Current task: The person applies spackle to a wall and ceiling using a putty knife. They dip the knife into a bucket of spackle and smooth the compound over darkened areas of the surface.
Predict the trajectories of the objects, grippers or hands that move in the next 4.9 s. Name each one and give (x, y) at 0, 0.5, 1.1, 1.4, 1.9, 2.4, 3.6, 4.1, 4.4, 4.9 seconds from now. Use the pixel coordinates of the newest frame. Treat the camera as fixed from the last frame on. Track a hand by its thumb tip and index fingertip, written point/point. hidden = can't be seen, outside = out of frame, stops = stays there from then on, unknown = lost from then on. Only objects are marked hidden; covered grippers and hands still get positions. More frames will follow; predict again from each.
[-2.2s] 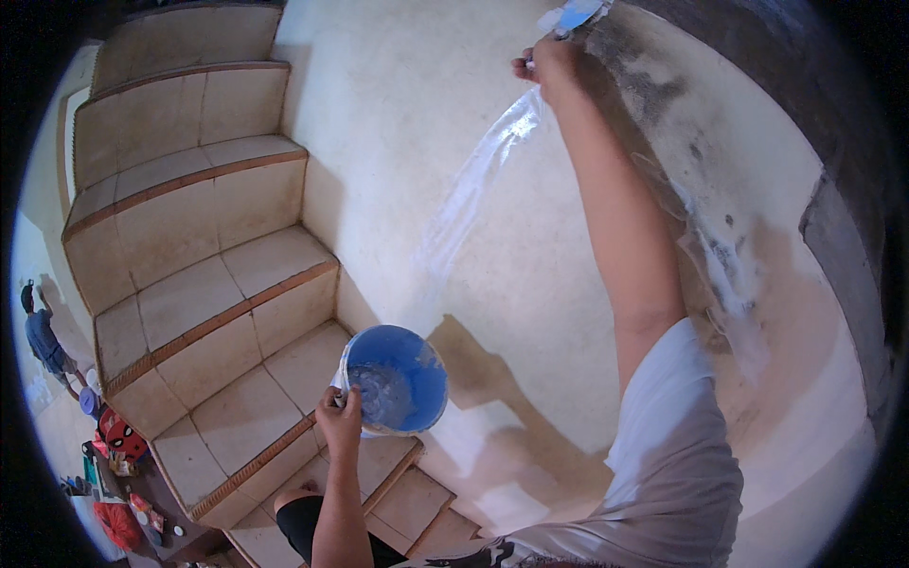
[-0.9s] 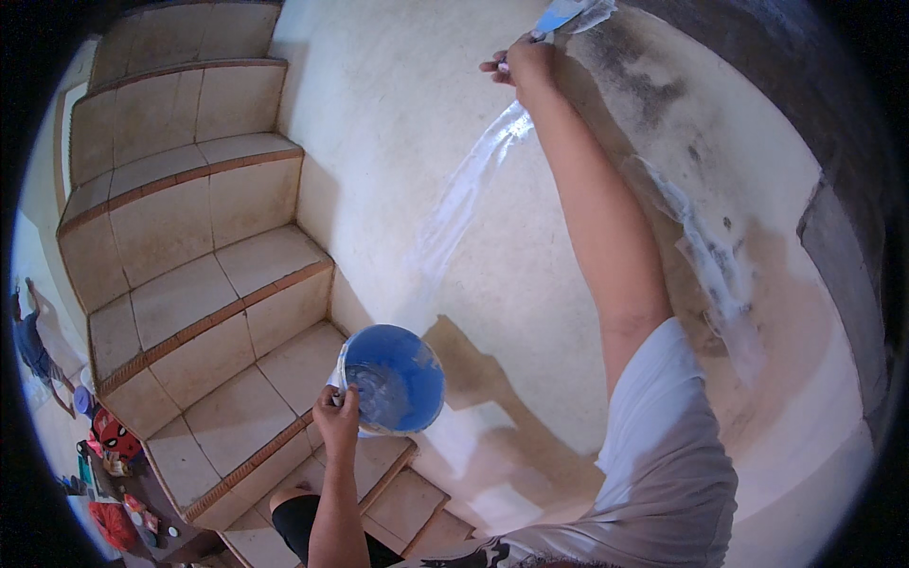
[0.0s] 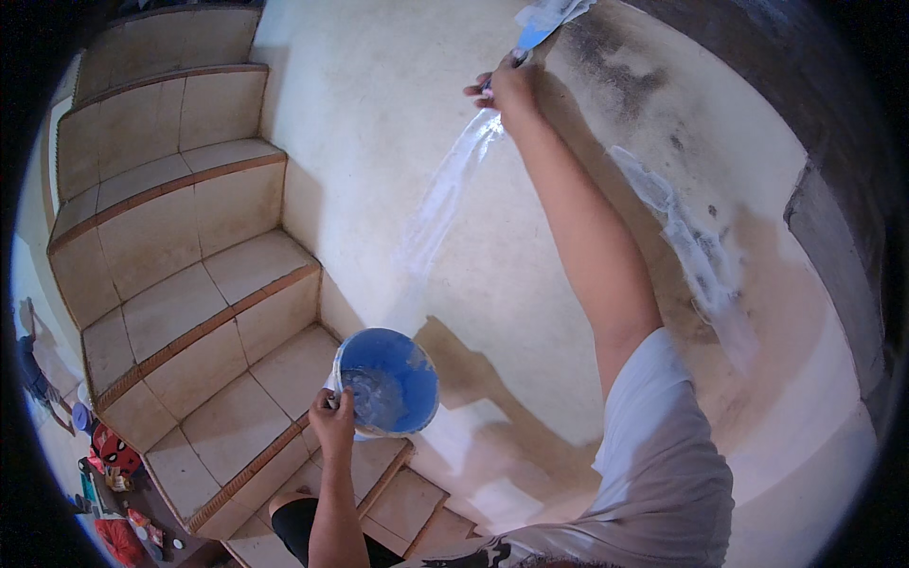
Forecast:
blue plastic bucket: (385, 382) (384, 383) (386, 383) (391, 382) (397, 386) (400, 387) (409, 390) stops
putty knife with blue blade: (524, 45) (536, 25) (509, 69) (560, 71) (593, 86) (615, 39) (619, 55) (625, 48) (646, 91) (672, 109)
left hand: (347, 388)/(342, 400) (344, 389)/(342, 404) (347, 389)/(346, 401) (349, 386)/(348, 400) (357, 392)/(354, 403) (361, 393)/(356, 406) (369, 394)/(365, 401) stops
right hand: (503, 56)/(490, 69) (516, 35)/(502, 46) (492, 83)/(486, 98) (549, 91)/(543, 101) (588, 106)/(583, 125) (641, 84)/(629, 45) (648, 95)/(632, 59) (656, 79)/(642, 47) (673, 142)/(663, 103) (692, 168)/(681, 126)

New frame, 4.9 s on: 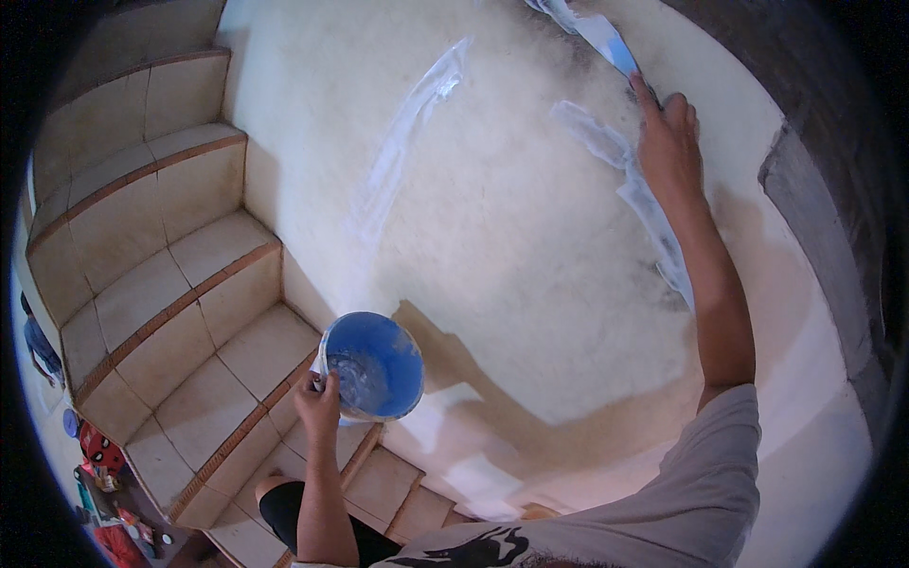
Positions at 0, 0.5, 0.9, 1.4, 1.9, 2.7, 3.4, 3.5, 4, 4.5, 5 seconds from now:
putty knife with blue blade: (625, 61) (637, 80) (635, 76) (634, 74) (588, 7) (562, 12) (616, 50) (583, 33) (579, 15) (624, 45) outside
right hand: (650, 122)/(636, 79) (658, 135)/(644, 93) (658, 135)/(643, 92) (660, 131)/(645, 91) (616, 37)/(601, 5) (607, 52)/(590, 23) (650, 98)/(632, 61) (624, 77)/(601, 42) (612, 59)/(596, 24) (648, 97)/(637, 62) (582, 12)/outside

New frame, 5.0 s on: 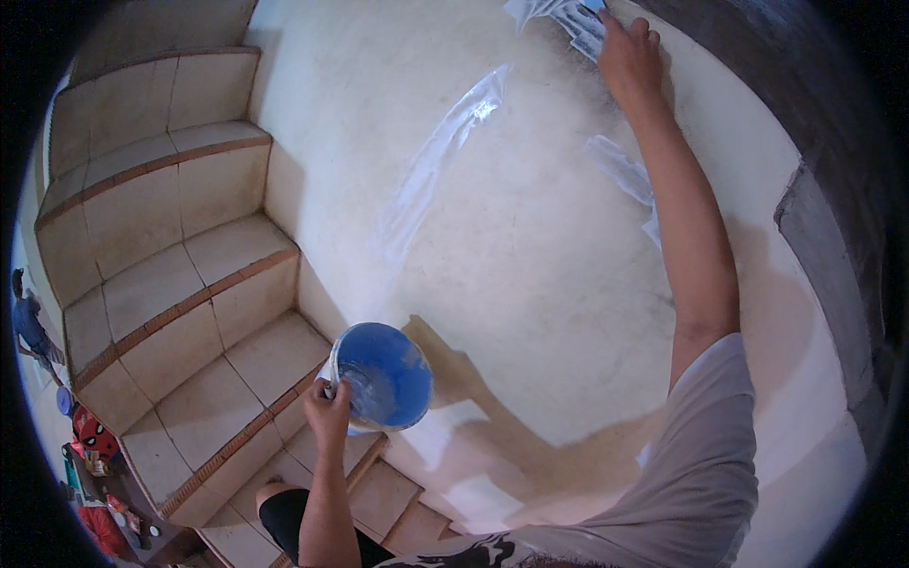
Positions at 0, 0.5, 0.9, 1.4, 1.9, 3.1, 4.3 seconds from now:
blue plastic bucket: (381, 376) (381, 375) (364, 370) (354, 363) (341, 371) (349, 367) (359, 371)
putty knife with blue blade: (596, 7) (602, 4) outside outside outside outside (625, 11)
left hand: (343, 379)/(339, 392) (346, 377)/(342, 386) (325, 372)/(320, 383) (316, 368)/(311, 381) (306, 377)/(302, 390) (311, 373)/(305, 386) (321, 374)/(317, 388)
right hand: (613, 36)/(604, 9) (577, 39)/(597, 8) (531, 24)/(569, 2) (512, 25)/(549, 0) outside (611, 22)/outside (651, 29)/(644, 7)

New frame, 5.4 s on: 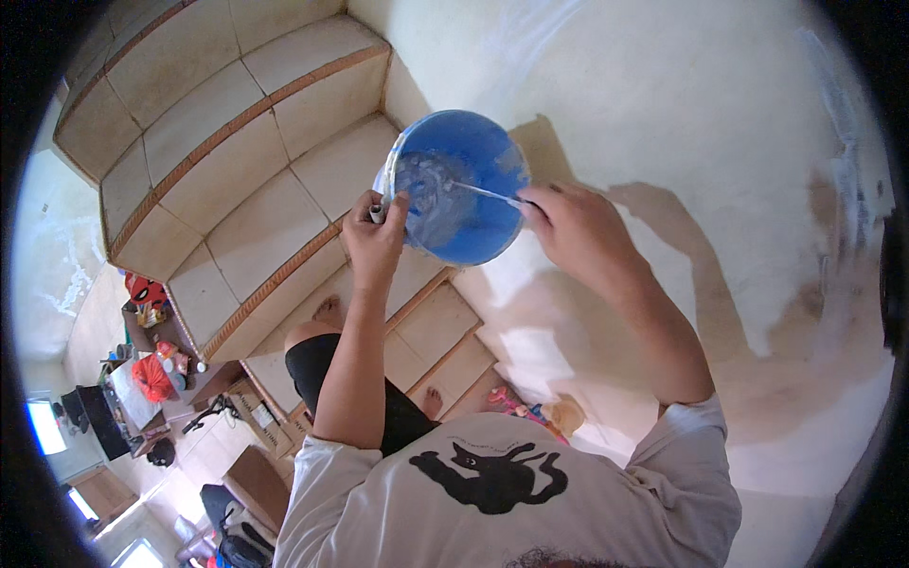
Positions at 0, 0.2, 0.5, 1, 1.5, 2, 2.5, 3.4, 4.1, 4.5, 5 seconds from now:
blue plastic bucket: (454, 186) (462, 196) (470, 209) (476, 234) (485, 218) (384, 153) (333, 151) (312, 168) (313, 170) stops
putty knife with blue blade: (497, 196) (487, 188) (482, 222) (462, 262) (475, 247) (505, 160) hidden hidden hidden hidden hidden
left hand: (402, 194)/(396, 215) (416, 205)/(407, 223) (421, 222)/(406, 242) (428, 246)/(409, 262) (427, 220)/(410, 240) (327, 151)/(320, 151) (279, 155)/(278, 166) (262, 175)/(264, 174) (263, 180)/(266, 178) stops
right hand: (531, 210)/(534, 202) (498, 197)/(500, 192) (489, 236)/(488, 237) (473, 263)/(471, 261) (517, 246)/(507, 259) (546, 187)/(524, 195) unknown

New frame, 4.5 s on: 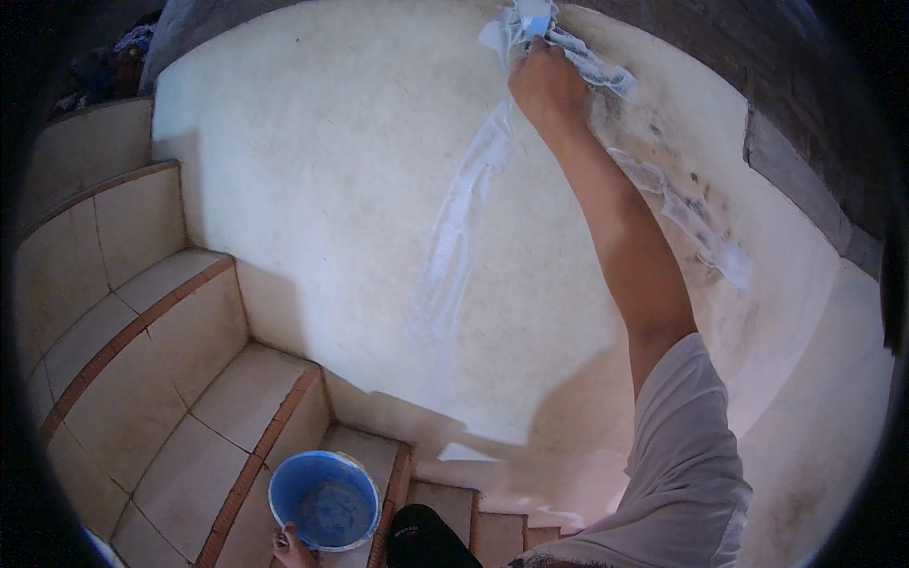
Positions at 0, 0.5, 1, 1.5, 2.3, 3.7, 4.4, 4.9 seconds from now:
putty knife with blue blade: (535, 30) (536, 30) (513, 62) (526, 30) (531, 33) (537, 48) (515, 84) (527, 44)
right hand: (522, 60)/(540, 49) (518, 57)/(536, 53) (500, 97)/(516, 87) (508, 58)/(524, 50) (516, 62)/(532, 54) (523, 76)/(540, 61) (505, 118)/(519, 101) (520, 77)/(533, 55)

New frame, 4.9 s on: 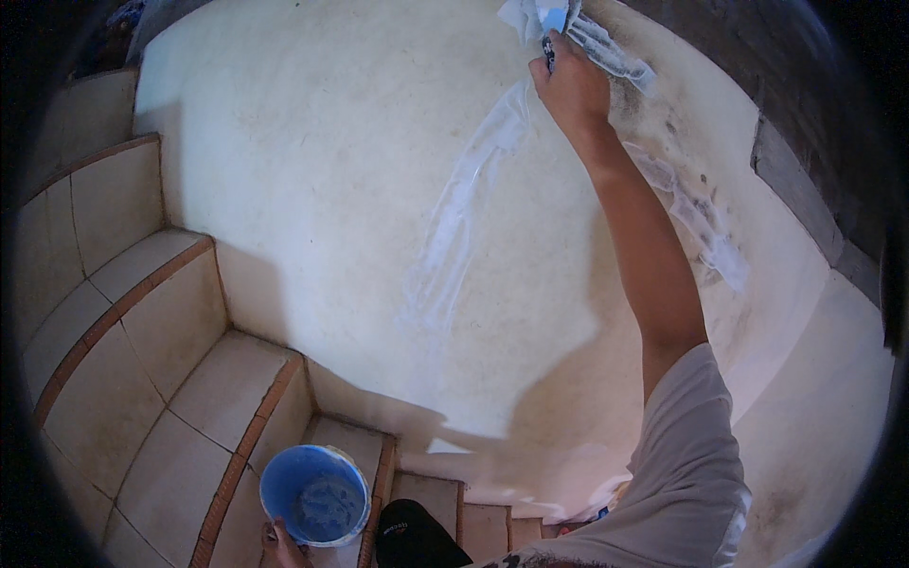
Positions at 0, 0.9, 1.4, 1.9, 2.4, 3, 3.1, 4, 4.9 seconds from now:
putty knife with blue blade: (551, 27) (558, 28) (560, 24) (528, 53) (523, 60) (529, 77) (546, 58) (562, 88) (563, 70)
right hand: (540, 59)/(555, 39) (556, 41)/(560, 22) (546, 53)/(563, 34) (516, 91)/(530, 70) (513, 101)/(526, 76) (525, 118)/(535, 90) (538, 99)/(549, 70) (554, 130)/(566, 99) (558, 116)/(566, 83)

